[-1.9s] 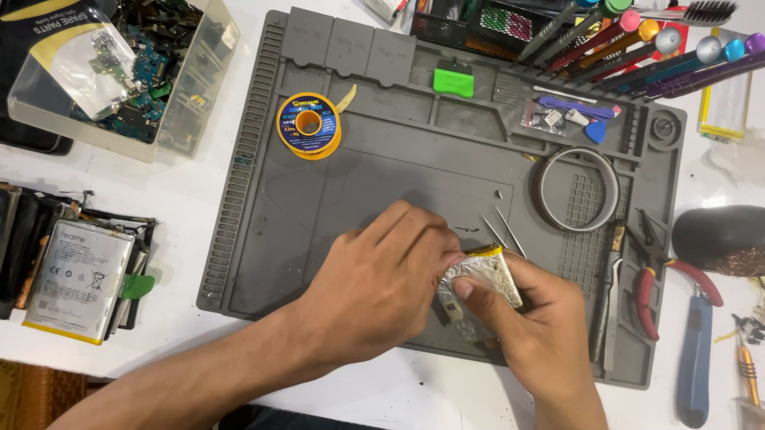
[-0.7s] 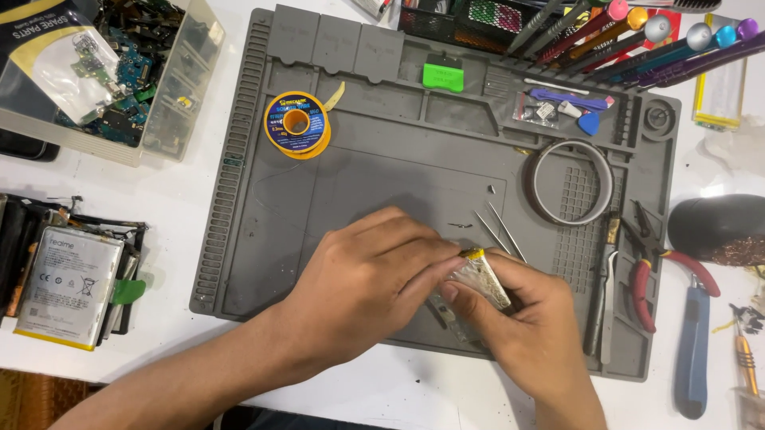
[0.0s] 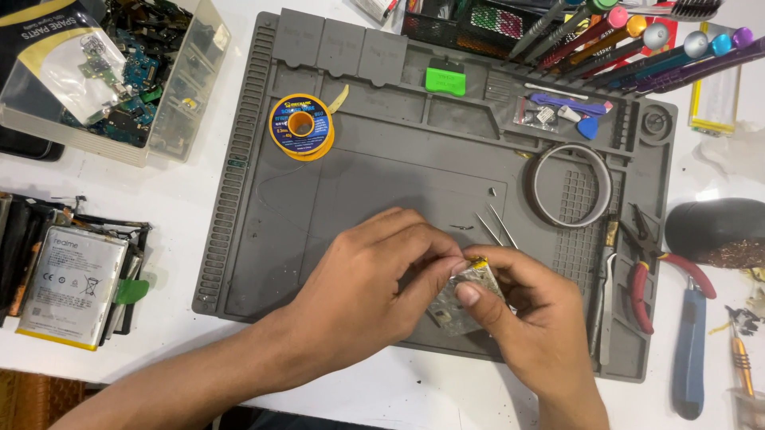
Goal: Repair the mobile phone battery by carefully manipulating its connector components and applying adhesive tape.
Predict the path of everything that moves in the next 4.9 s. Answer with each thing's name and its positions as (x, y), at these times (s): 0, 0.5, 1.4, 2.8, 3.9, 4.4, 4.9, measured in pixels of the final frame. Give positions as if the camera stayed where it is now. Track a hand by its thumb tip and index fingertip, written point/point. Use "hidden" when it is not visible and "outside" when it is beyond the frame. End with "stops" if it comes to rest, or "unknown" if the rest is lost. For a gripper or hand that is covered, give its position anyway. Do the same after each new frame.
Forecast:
silver Oppo phone battery: (469, 296) (463, 302) (479, 305) (463, 255) (500, 261) (482, 271) (495, 271)
strip of yellow tape: (477, 264) (477, 265) (487, 273) (459, 241) (440, 276) (417, 193) (414, 214)
left hand: (457, 261)/(453, 264) (454, 264)/(449, 266) (473, 296)/(463, 273) (465, 250)/(457, 252) (423, 280)/(410, 286) (411, 215)/(435, 182) (455, 257)/(455, 248)
right hand: (460, 288)/(458, 263) (471, 275)/(469, 272) (494, 272)/(488, 269) (459, 273)/(479, 256) (552, 236)/(548, 227) (529, 247)/(527, 228) (538, 254)/(535, 236)

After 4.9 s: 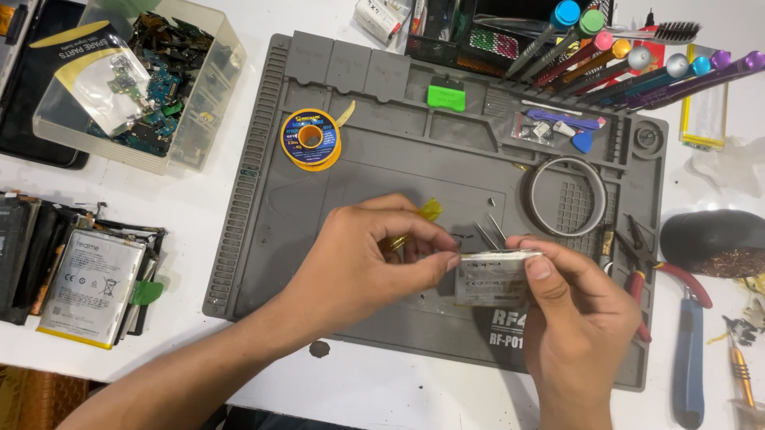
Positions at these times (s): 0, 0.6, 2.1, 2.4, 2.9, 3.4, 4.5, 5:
silver Oppo phone battery: (493, 277) (491, 270) (469, 290) (459, 292) (454, 285) (465, 258) (459, 262) (433, 260)
strip of yellow tape: (416, 222) (420, 223) (423, 233) (430, 241) (415, 234) (424, 246) hidden (386, 177)
left hand: (455, 263)/(455, 255) (450, 254)/(460, 250) (433, 266)/(432, 274) (434, 282)/(460, 279) (432, 265)/(436, 278) (424, 291)/(443, 288) (432, 242)/(439, 263) (407, 209)/(411, 214)
right hand: (534, 262)/(531, 245) (537, 257)/(527, 243) (450, 294)/(457, 276) (461, 290)/(465, 288) (468, 289)/(460, 290) (458, 304)/(451, 292) (437, 283)/(446, 290) (473, 247)/(484, 229)

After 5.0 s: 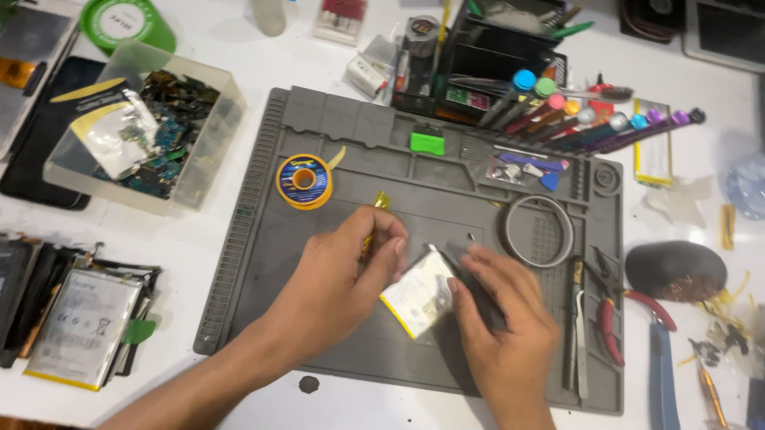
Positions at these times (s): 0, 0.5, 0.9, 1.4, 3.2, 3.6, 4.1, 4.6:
silver Oppo phone battery: (420, 293) (445, 284) (445, 284) (445, 284) (438, 305) (440, 301) (433, 307) (430, 323)
strip of yellow tape: (375, 217) (422, 320) (447, 321) (439, 327) hidden hidden hidden hidden
left hand: (395, 246)/(399, 251) (447, 346)/(440, 348) (446, 328)/(437, 327) (433, 298)/(435, 307) (442, 293)/(446, 272) (425, 275)/(426, 270) (416, 272)/(421, 285) (423, 304)/(434, 303)
right hand: (455, 280)/(465, 264) (470, 368)/(461, 306) (460, 346)/(470, 306) (480, 347)/(476, 330) unknown

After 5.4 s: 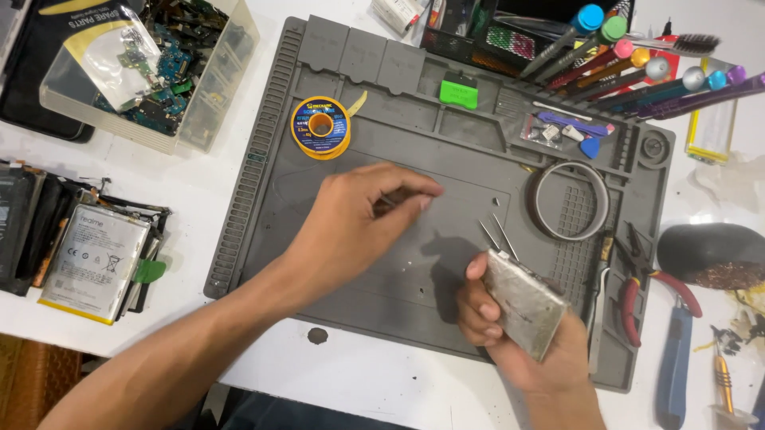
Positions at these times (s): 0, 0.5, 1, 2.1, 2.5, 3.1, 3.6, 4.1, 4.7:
silver Oppo phone battery: (524, 305) outside (522, 318) (504, 251) (507, 254) (504, 255) (434, 234) (436, 230) (434, 223)
pointed metal tweezers: (498, 236) (498, 236) (498, 236) hidden hidden hidden hidden (508, 251) (531, 269)
left hand: (430, 210)/(447, 193) outside (482, 251)/(478, 266) (460, 288)/(448, 271) (463, 292)/(451, 275) (446, 284)/(447, 255) (397, 259)/(412, 236) (398, 256)/(394, 247) (393, 249)/(389, 216)
right hand: (526, 294)/(472, 280) outside (533, 314)/(537, 274) (525, 264)/(555, 223) (532, 269)/(563, 225) (530, 266)/(559, 223) (502, 221)/(518, 187) (505, 258)/(522, 240) (447, 279)/(441, 275)

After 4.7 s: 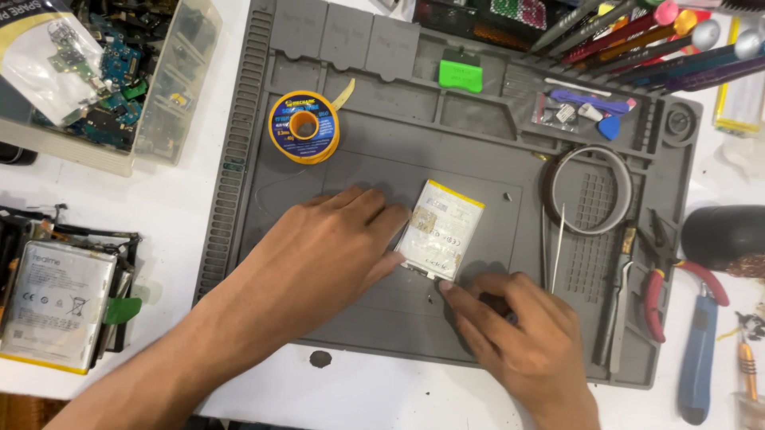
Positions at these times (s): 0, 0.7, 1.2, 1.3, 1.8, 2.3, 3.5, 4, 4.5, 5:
silver Oppo phone battery: (440, 231) (432, 240) (433, 243) (433, 243) (433, 243) (433, 243) (433, 243) (433, 243) (444, 247) (442, 245)
flux syringe with gold screwdriver plunger: (754, 388) (754, 388) outside outside outside (575, 234) (567, 246) (586, 258) (577, 266) (553, 263)
left hand: (396, 262)/(389, 228) (417, 286)/(439, 205) (404, 293)/(429, 215) (397, 299)/(426, 222) (414, 297)/(428, 222) (410, 295)/(420, 219) (420, 267)/(444, 213) (423, 274)/(435, 217) (425, 304)/(435, 231) (423, 293)/(438, 229)
right hand: (458, 294)/(452, 291) (628, 301)/(632, 300) (737, 422)/(764, 421) outside outside (617, 205)/(583, 172) (622, 216)/(572, 164) (681, 223)/(616, 232) (692, 246)/(584, 257) (622, 240)/(569, 255)

